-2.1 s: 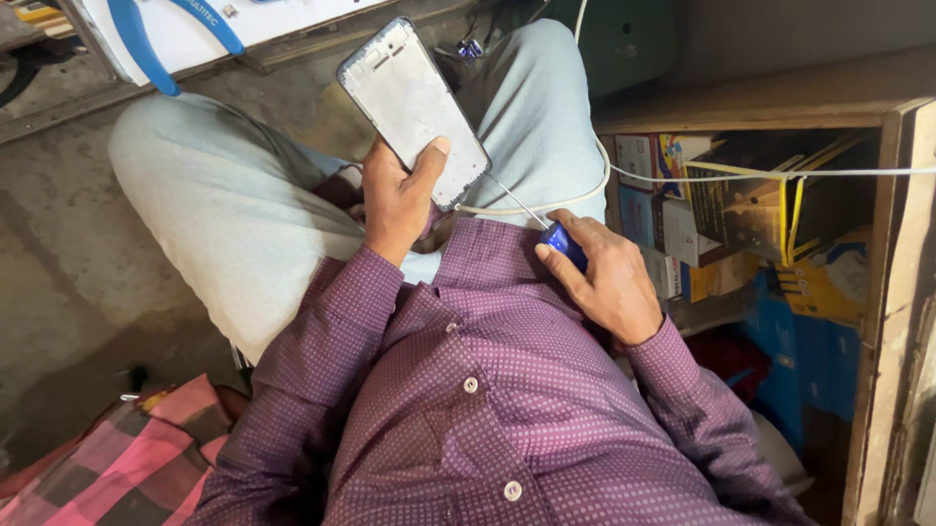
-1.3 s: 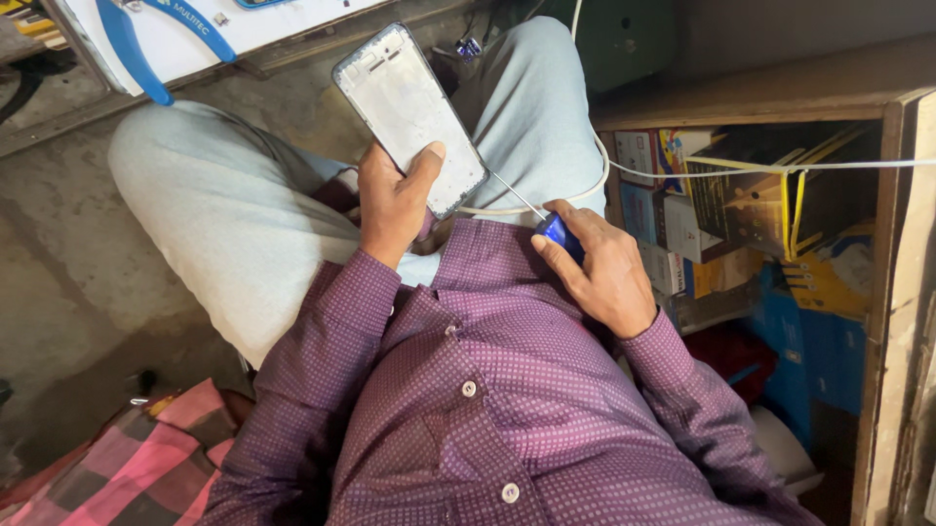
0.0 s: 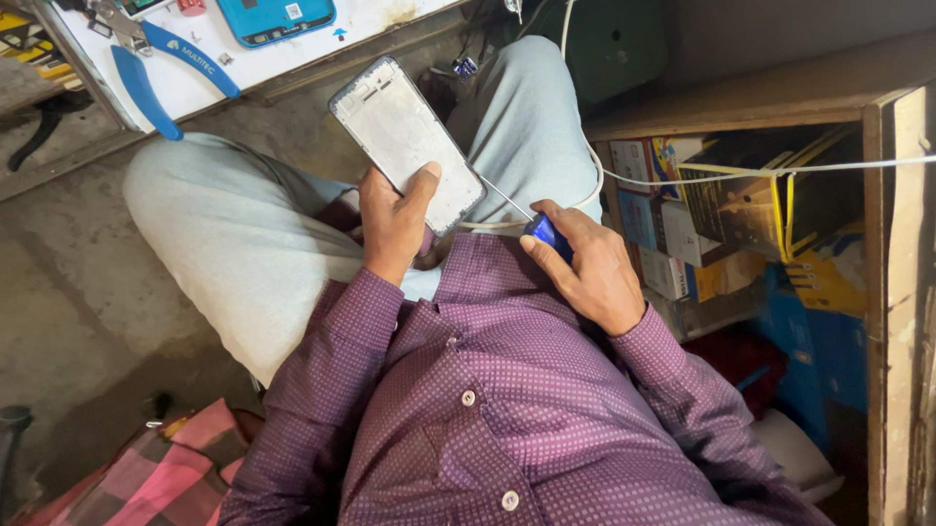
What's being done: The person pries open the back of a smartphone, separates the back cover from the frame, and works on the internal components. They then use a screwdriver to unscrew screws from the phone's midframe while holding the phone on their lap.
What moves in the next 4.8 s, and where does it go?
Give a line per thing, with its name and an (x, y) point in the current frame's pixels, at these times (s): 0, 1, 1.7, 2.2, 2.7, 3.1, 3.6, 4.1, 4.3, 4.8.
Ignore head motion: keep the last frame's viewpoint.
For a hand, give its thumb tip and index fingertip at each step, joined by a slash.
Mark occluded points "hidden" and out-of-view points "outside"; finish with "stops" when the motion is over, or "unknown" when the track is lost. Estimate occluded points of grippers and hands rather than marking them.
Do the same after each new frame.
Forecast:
silver smartphone midframe: (407, 143) (387, 146) (392, 133) (375, 38) (378, 22) (371, 11) (370, 18) (364, 23) (361, 22) (347, 8)
blue-handled screwdriver: (538, 225) (538, 235) (525, 210) (507, 135) (494, 123) (483, 112) (476, 111) (472, 108) (486, 94) (476, 123)
left hand: (432, 170)/(423, 154) (417, 165)/(406, 154) (422, 159)/(408, 142) (397, 53)/(385, 25) (391, 29)/(378, 6) (385, 16)/outside (381, 30)/(373, 1) (382, 37)/(374, 7) (379, 37)/(371, 6) (377, 41)/(364, 6)
right hand: (526, 242)/(538, 205) (526, 250)/(537, 214) (514, 225)/(524, 188) (492, 152)/(504, 117) (477, 137)/(491, 106) (468, 125)/(480, 93) (464, 124)/(472, 91) (461, 120)/(470, 87) (472, 102)/(479, 75) (466, 139)/(474, 108)

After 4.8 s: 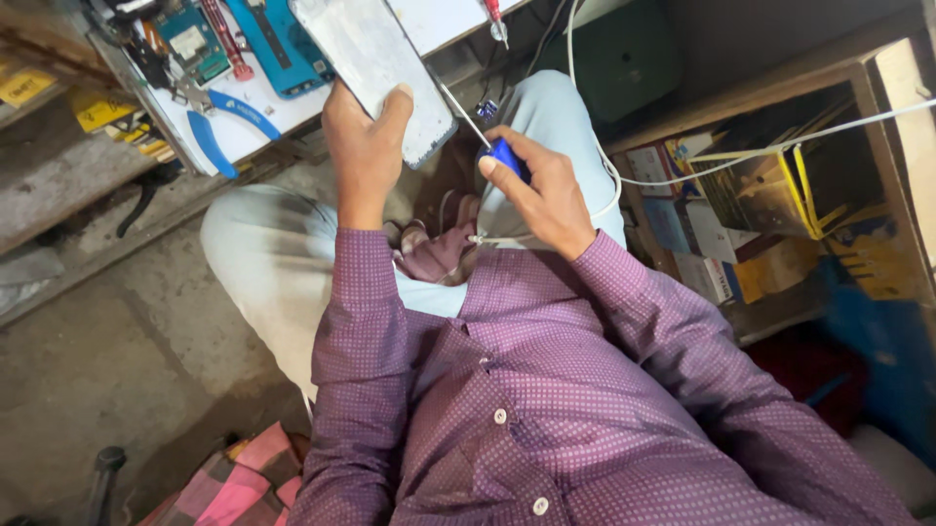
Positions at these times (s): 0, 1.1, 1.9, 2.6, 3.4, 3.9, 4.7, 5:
blue-handled screwdriver: (493, 149) (481, 135) (476, 127) (485, 131) (464, 118) (463, 109) (492, 125) (498, 170)
right hand: (483, 164)/(490, 137) (469, 147)/(477, 122) (464, 139)/(470, 116) (476, 145)/(481, 118) (452, 128)/(457, 108) (450, 121)/(458, 99) (481, 137)/(485, 112) (493, 182)/(494, 154)

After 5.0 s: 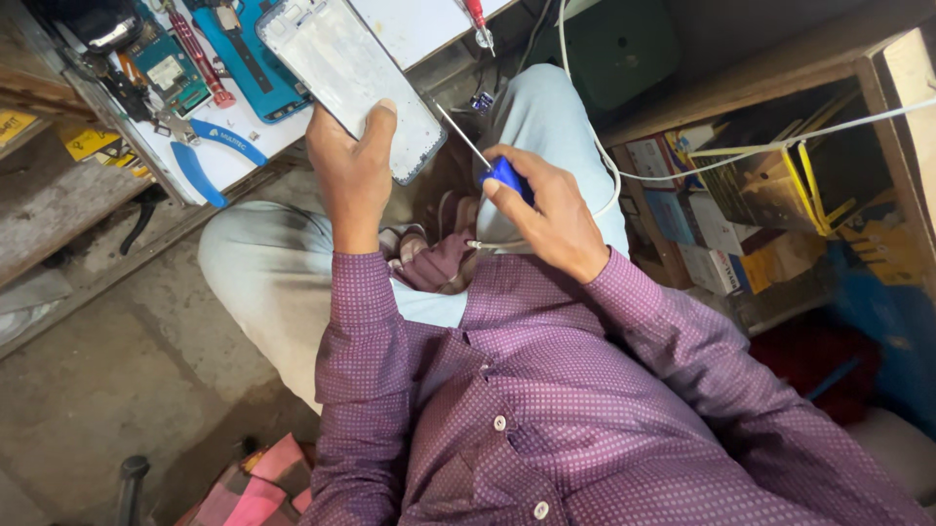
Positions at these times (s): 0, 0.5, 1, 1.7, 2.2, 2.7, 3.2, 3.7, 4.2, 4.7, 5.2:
blue-handled screwdriver: (494, 171) (476, 154) (486, 172) (472, 142) (478, 120) (456, 113) (448, 99) (443, 89) (443, 77) (463, 103) (445, 85)
right hand: (490, 184)/(490, 155) (469, 167)/(472, 145) (479, 182)/(479, 165) (465, 152)/(466, 135) (475, 131)/(476, 109) (449, 125)/(452, 109) (438, 108)/(441, 88) (434, 99)/(435, 84) (437, 84)/(439, 61) (457, 116)/(459, 91) (437, 99)/(440, 74)

